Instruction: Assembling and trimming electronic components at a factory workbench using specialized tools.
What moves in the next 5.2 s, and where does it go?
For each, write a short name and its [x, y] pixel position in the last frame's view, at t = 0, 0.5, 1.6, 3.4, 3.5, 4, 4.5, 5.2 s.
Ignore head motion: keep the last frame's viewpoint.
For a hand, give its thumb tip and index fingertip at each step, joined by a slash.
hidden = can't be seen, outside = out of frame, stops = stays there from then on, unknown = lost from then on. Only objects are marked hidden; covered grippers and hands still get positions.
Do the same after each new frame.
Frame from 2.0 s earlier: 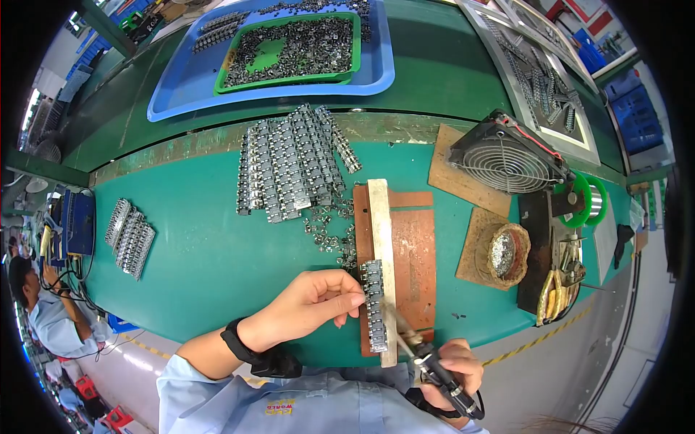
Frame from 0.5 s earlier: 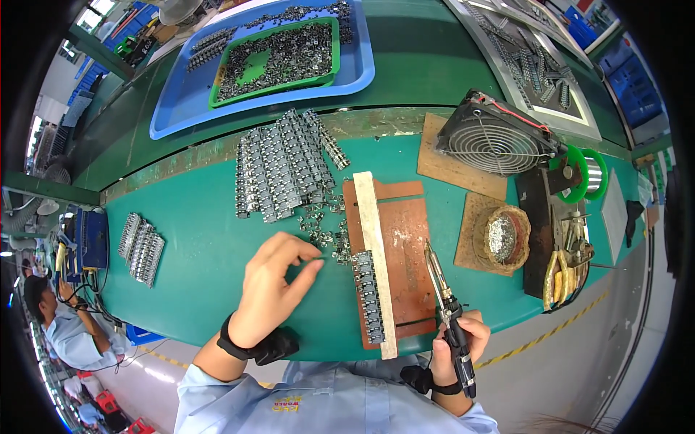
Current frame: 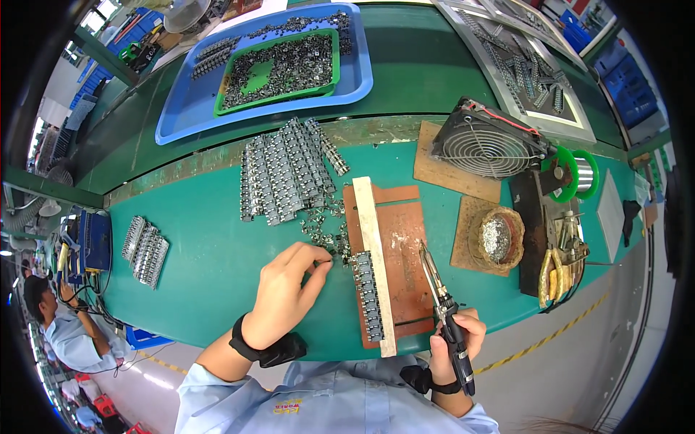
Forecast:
black soldering iron: [447, 312] [447, 314] hidden [424, 352] [424, 352] [425, 351] [428, 354] [449, 341]
small metal clip: [330, 259] [357, 292] [359, 297] stops
left hand: [327, 271]/[326, 265] [347, 296]/[349, 292] [351, 301]/[346, 277] [358, 298]/[359, 304] stops

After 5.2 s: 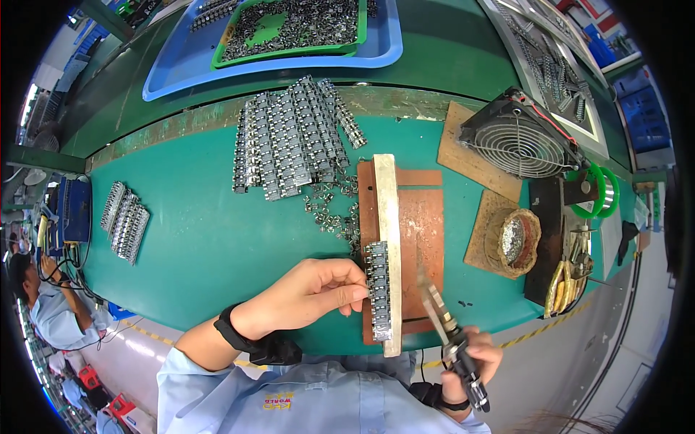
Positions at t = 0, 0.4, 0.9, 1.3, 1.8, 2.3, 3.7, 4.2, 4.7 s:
black soldering iron: [454, 343] [456, 311] [465, 310] [466, 310] [463, 312] [458, 314] [434, 354] [427, 356] [501, 316]
small metal clip: hidden hidden hidden hidden [343, 248] [343, 276] [371, 291] hidden hidden
left hand: [364, 292]/[362, 298] [362, 292]/[362, 297] [336, 267]/[337, 265] [336, 256]/[334, 245] [335, 256]/[331, 250] [337, 285]/[334, 279] [365, 296]/[365, 300] unknown
right hand: [428, 377]/[464, 350] [433, 337]/[467, 319] [444, 337]/[479, 316] [447, 337]/[481, 315] [443, 338]/[480, 319] [434, 344]/[471, 321] [421, 380]/[451, 355] [415, 381]/[443, 359] [481, 338]/[508, 329]

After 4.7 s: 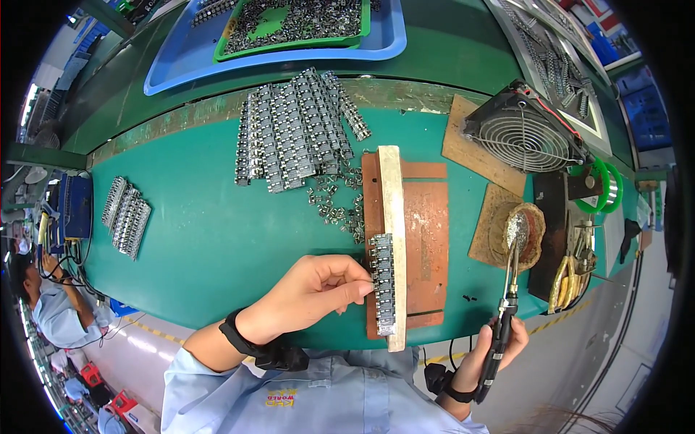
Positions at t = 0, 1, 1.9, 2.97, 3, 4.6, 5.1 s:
black soldering iron: [506, 311] [473, 302] [472, 302] [472, 302] [472, 302] [435, 354] [436, 357]
right hand: [486, 334]/[512, 325] [459, 328]/[487, 309] [456, 329]/[484, 309] [456, 331]/[485, 309] [457, 331]/[485, 308] [421, 380]/[453, 359] [424, 383]/[454, 362]

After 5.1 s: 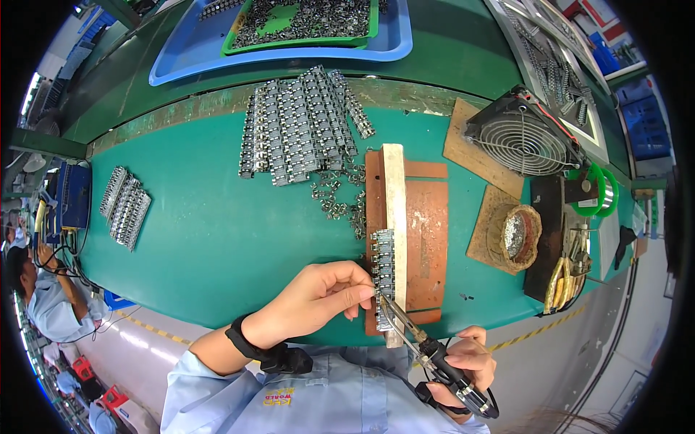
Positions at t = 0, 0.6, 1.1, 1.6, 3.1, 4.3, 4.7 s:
black soldering iron: [433, 354] [430, 354] [495, 339] [503, 316] [438, 324] [433, 329] [503, 323]
right hand: [422, 380]/[452, 359] [419, 379]/[448, 360] [457, 368]/[494, 348] [506, 347]/[509, 323] [427, 360]/[461, 333] [418, 360]/[454, 338] [476, 344]/[501, 336]

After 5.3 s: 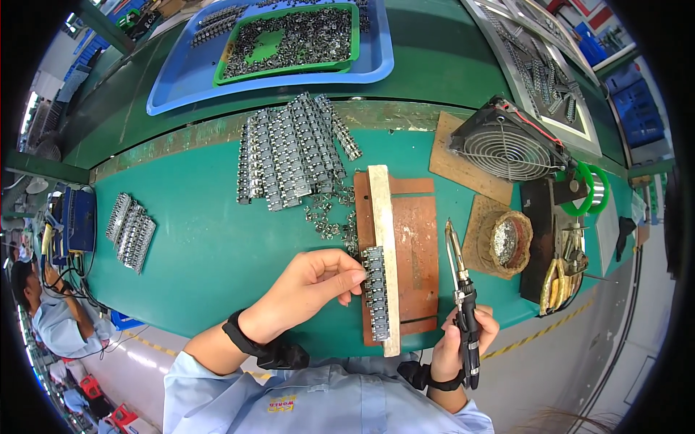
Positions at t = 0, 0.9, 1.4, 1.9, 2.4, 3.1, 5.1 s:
black soldering iron: [465, 297] [462, 299] [462, 299] [461, 300] [460, 299] [458, 300] [429, 362]
small metal clip: hidden hidden [348, 267] [351, 312] [357, 312] [366, 310] hidden
right hand: [449, 328]/[477, 312] [442, 318]/[471, 308] [444, 316]/[471, 306] [443, 322]/[470, 310] [442, 324]/[471, 312] [440, 327]/[470, 313] [422, 389]/[452, 368]

